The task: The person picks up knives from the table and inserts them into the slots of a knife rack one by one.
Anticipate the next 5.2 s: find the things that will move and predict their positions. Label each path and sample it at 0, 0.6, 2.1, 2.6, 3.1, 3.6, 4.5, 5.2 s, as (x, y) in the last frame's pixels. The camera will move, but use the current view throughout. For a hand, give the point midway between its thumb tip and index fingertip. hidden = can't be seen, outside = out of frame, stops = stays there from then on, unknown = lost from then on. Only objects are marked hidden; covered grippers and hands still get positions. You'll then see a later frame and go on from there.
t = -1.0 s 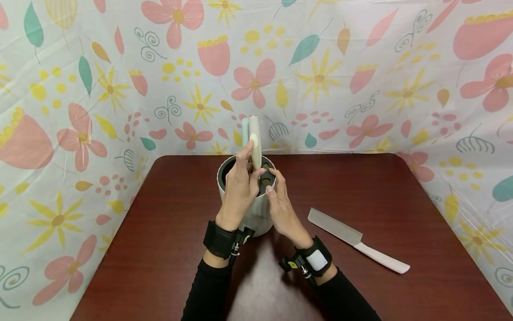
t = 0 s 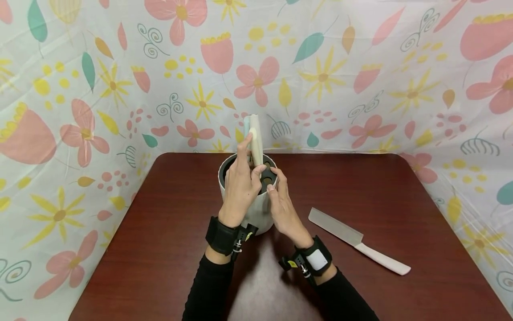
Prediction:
left hand: (267, 151) (266, 147) (266, 149) (263, 147) (261, 154) (259, 170) (269, 209) (280, 227)
right hand: (278, 176) (278, 176) (277, 175) (282, 169) (286, 171) (307, 183) (334, 208) (346, 219)

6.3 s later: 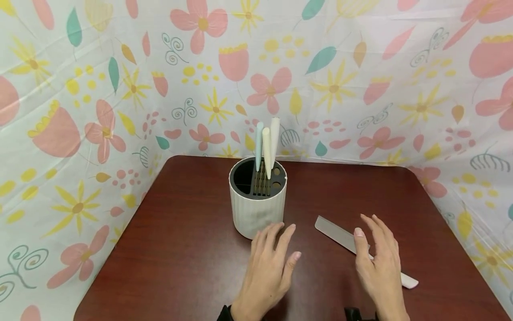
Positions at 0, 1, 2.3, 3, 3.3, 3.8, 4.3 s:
cleaver with pale pink handle: (355, 245) (355, 245) (362, 251) (361, 252) (361, 250) (362, 242) (357, 228)
left hand: (305, 238) (337, 261) (352, 277) (353, 280) (353, 281) (352, 277) (350, 271)
right hand: (368, 222) (394, 232) (389, 265) (393, 274) (393, 272) (402, 260) (405, 239)

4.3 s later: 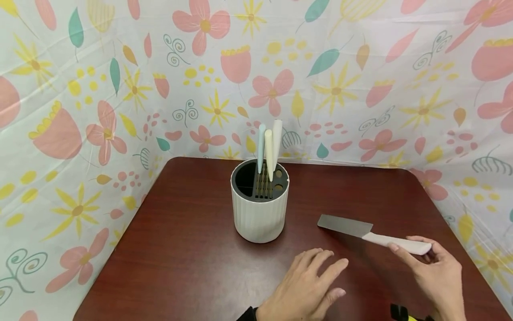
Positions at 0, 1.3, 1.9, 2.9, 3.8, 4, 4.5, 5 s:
cleaver with pale pink handle: (368, 234) (358, 211) (356, 211) (330, 214) (309, 228) (301, 230) (275, 240) (263, 240)
left hand: (354, 275) (342, 243) (342, 234) (334, 227) (312, 234) (306, 239) (285, 248) (268, 248)
right hand: (408, 242) (378, 204) (365, 201) (328, 210) (305, 220) (297, 225) (271, 237) (260, 246)

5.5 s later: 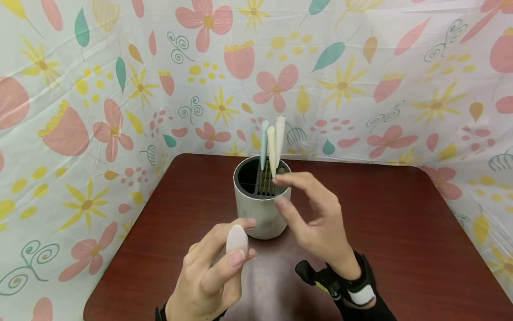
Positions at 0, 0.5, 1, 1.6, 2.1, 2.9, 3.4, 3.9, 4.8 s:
cleaver with pale pink handle: (238, 240) (240, 241) (240, 224) (248, 190) (253, 176) (256, 169) (258, 164) stops
left hand: (258, 253) (252, 260) (255, 241) (264, 195) (267, 176) (270, 168) (270, 164) (271, 166) (269, 159)
right hand: (284, 188) (285, 170) (288, 170) (290, 171) stops

